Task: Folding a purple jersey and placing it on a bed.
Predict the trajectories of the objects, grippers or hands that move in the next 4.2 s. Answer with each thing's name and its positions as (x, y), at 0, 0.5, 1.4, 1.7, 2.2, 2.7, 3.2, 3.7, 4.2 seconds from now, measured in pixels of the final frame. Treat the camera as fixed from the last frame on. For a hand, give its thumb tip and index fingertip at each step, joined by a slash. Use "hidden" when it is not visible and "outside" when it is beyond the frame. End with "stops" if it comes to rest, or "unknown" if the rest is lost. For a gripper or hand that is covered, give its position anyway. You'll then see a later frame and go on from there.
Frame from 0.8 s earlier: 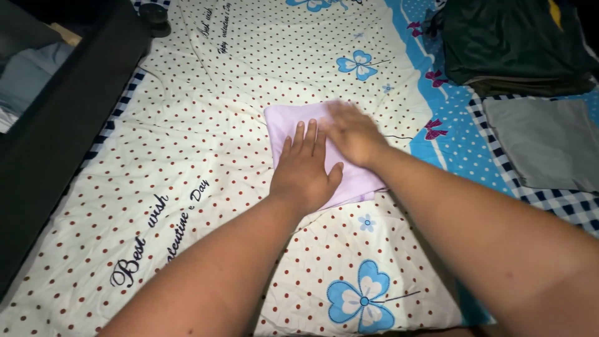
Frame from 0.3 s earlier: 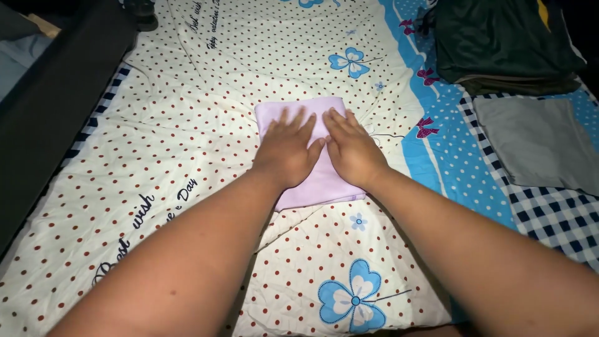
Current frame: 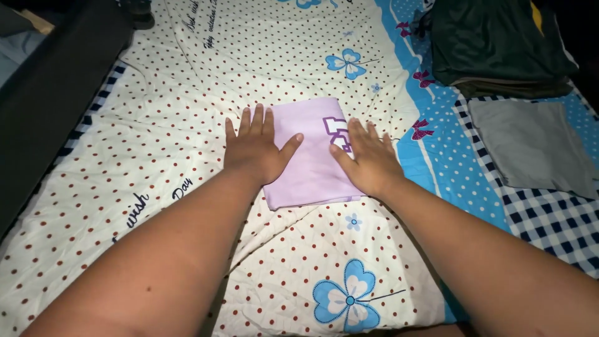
folded light purple jersey: (309, 154) (312, 153) (329, 63) (303, 149) (306, 142) (303, 147) (342, 132) (528, 130) (558, 148)
left hand: (300, 140)/(269, 111) (284, 136)/(263, 136) (275, 88)/(283, 55) (253, 161)/(273, 144) (322, 153)/(307, 116) (286, 121)/(265, 129) (326, 94)/(320, 91) (509, 93)/(495, 88) (528, 135)/(513, 111)
right hand: (333, 149)/(352, 120) (340, 137)/(359, 115) (353, 98)/(353, 72) (360, 159)/(345, 147) (321, 134)/(328, 113) (319, 133)/(346, 121) (366, 114)/(377, 105) (558, 109)/(550, 98) (585, 139)/outside

